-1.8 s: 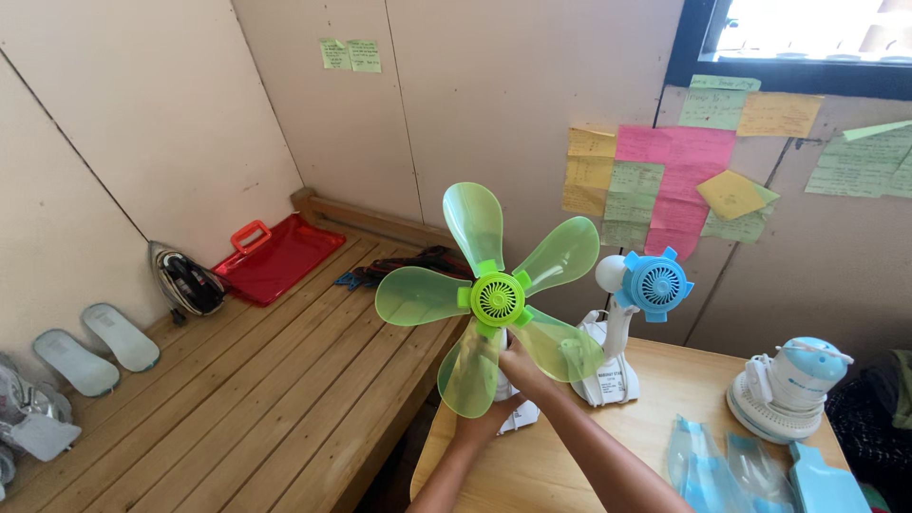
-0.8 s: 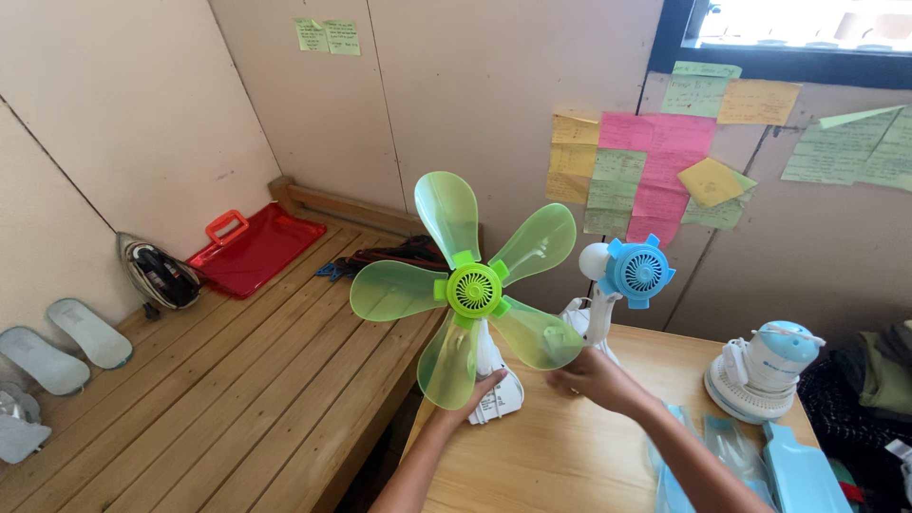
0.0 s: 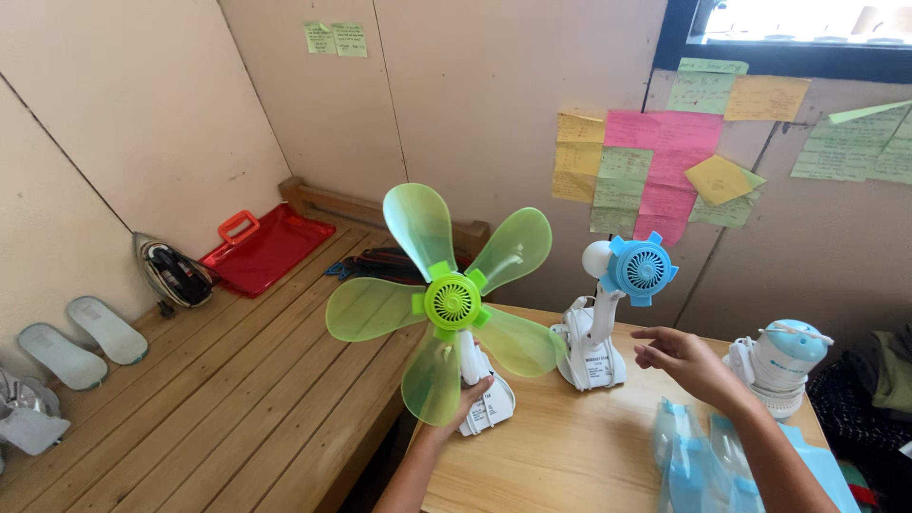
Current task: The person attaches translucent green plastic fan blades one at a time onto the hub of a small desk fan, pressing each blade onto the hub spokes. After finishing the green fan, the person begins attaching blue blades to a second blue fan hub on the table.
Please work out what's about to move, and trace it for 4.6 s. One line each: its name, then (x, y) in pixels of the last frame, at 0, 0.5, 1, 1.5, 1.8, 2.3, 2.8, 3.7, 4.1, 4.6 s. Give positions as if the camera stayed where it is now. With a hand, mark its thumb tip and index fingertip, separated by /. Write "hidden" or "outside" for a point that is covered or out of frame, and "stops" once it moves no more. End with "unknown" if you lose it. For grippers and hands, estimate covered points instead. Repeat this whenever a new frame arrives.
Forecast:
white desk fan with blue hub: (617, 292) (617, 292) (620, 292) (623, 301) (619, 307) (617, 320) (616, 359) (608, 358) (604, 348) (603, 352)
left hand: (502, 376)/(479, 331) (506, 386)/(460, 318) (503, 418)/(455, 374) (582, 415)/(557, 377) (581, 369)/(568, 370) (571, 394)/(564, 381) (563, 411)/(565, 408) (566, 368)/(567, 358) (566, 345)/(565, 332) (570, 355)/(571, 336)
right hand: (637, 348)/(630, 336) (617, 327)/(660, 280) (592, 305)/(589, 295) (592, 305)/(584, 308) (588, 309)/(587, 319) (595, 330)/(597, 329) (594, 367)/(597, 372) (587, 370)/(582, 369) (582, 358)/(580, 356) (616, 362)/(614, 331)

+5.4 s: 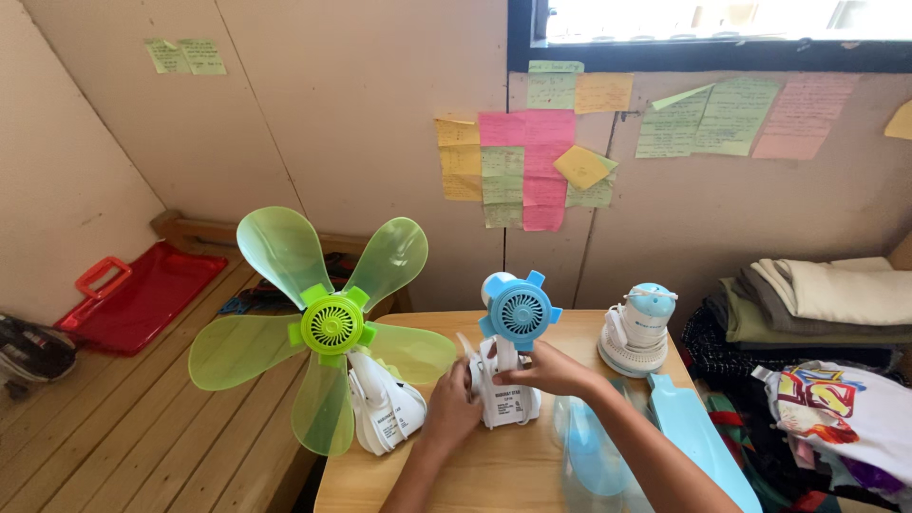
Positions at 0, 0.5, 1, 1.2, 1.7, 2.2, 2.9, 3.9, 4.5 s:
translucent blue fan blade: (594, 450) (594, 450) (594, 450) (594, 450) (594, 450) (594, 450) (594, 450) (596, 449) (627, 362)
left hand: (477, 394)/(469, 355) (481, 332)/(479, 320) (476, 320)/(497, 320) (477, 322)/(505, 321) (465, 339)/(487, 320) (483, 388)/(484, 353) (521, 379)/(456, 321) (521, 394)/(472, 364) (513, 328)/(435, 276)
right hand: (497, 383)/(491, 354) (495, 380)/(493, 362) (493, 391)/(493, 377) (495, 389)/(494, 374) (495, 389)/(496, 341) (511, 398)/(507, 342) (567, 378)/(566, 362) (588, 409)/(607, 413) (622, 334)/(599, 319)

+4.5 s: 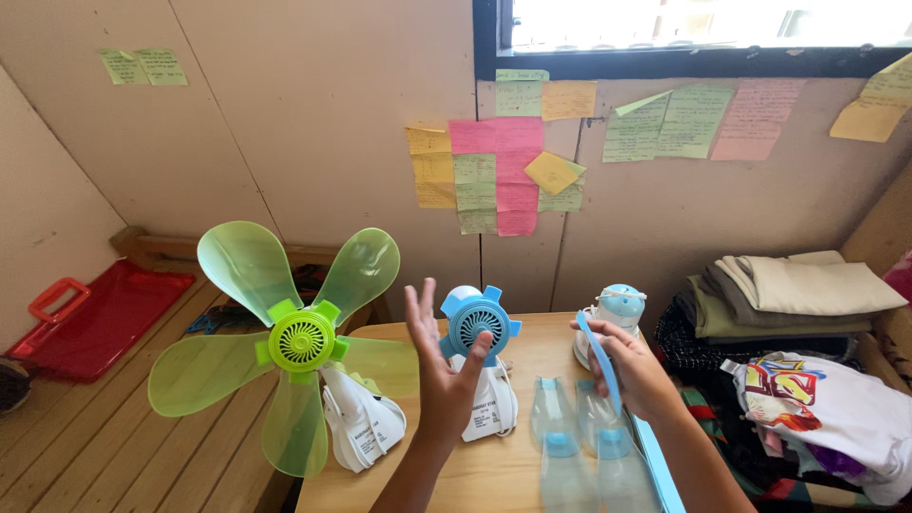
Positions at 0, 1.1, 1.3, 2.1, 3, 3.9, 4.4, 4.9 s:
translucent blue fan blade: (601, 363) (575, 297) (568, 298) stops
left hand: (489, 335)/(410, 286) (487, 335)/(464, 298) stops
right hand: (597, 335)/(575, 321) (594, 289)/(592, 274) (588, 290)/(585, 275) (586, 290)/(584, 273) (582, 282)/(582, 264) (607, 278)/(601, 262) (604, 266)/(599, 251) (605, 275)/(602, 260)

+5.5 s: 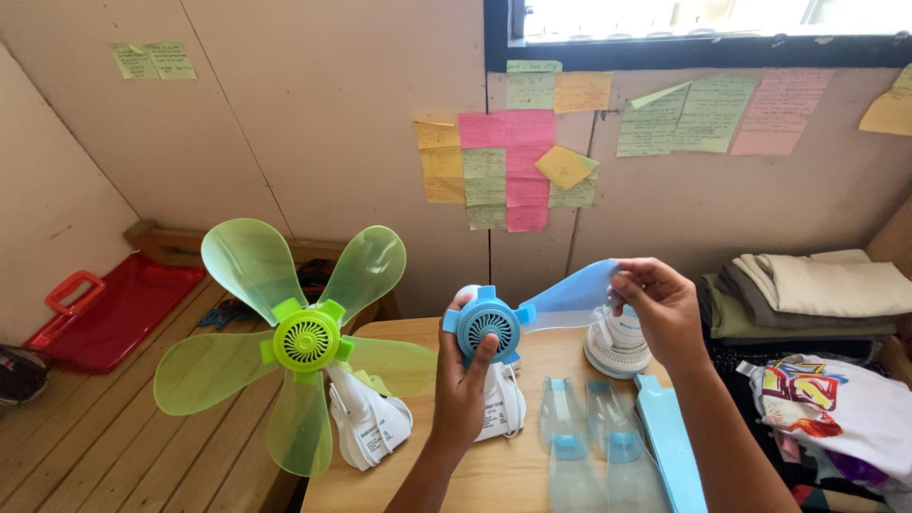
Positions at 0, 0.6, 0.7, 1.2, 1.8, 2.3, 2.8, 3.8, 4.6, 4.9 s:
translucent blue fan blade: (574, 296) (574, 296) (574, 295) (573, 297) (574, 297) (571, 297) (570, 301) (557, 373) (534, 401) (534, 401)
left hand: (487, 336)/(470, 299) (487, 336)/(469, 298) (487, 335)/(468, 299) (483, 335)/(468, 298) (484, 336)/(467, 298) (489, 338)/(467, 300) (493, 338)/(470, 299) (497, 346)/(458, 315) (510, 342)/(476, 302) (509, 341)/(478, 301)
right hand: (619, 281)/(616, 268) (618, 282)/(616, 271) (619, 278)/(615, 267) (614, 281)/(613, 273) (609, 283)/(599, 281) (607, 286)/(593, 292) (604, 288)/(591, 294) (578, 396)/(586, 379) (578, 474)/(548, 476) (568, 470)/(555, 461)

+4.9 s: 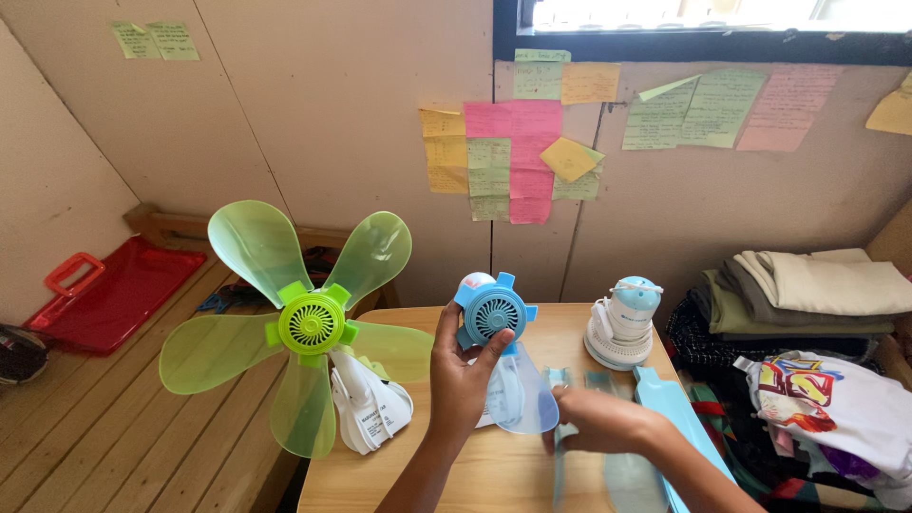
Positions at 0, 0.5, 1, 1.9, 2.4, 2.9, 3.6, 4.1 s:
translucent blue fan blade: (559, 465) (615, 310) (602, 277) (587, 286) (582, 288) stops
right hand: (564, 459)/(552, 450) (625, 319)/(619, 304) (613, 286)/(640, 237) (595, 295)/(621, 249) (590, 301)/(614, 256) (623, 283)/(619, 260) stops

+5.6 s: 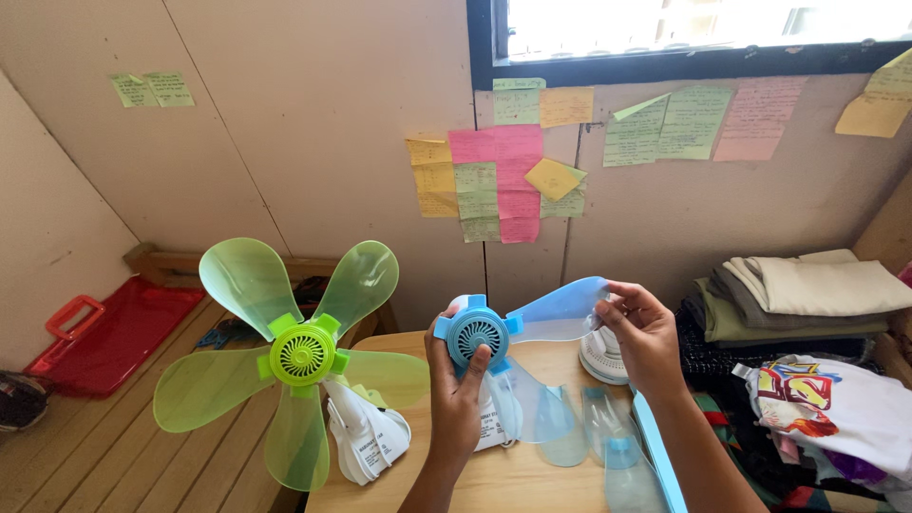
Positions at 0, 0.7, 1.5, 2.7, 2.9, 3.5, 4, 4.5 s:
translucent blue fan blade: (563, 313) (563, 312) (562, 311) (560, 315) (562, 317) (561, 346) (556, 378) (556, 378)
left hand: (482, 345)/(458, 308) (485, 346)/(460, 309) (486, 347)/(459, 310) (489, 349)/(460, 311) (492, 349)/(461, 308) (512, 374)/(436, 319) (506, 366)/(464, 320) (504, 366)/(467, 318)
right hand: (602, 309)/(601, 287) (602, 306)/(603, 288) (600, 298)/(599, 286) (595, 306)/(590, 301) (599, 313)/(593, 304) (594, 351)/(592, 335) (586, 438)/(562, 395) (562, 417)/(538, 424)

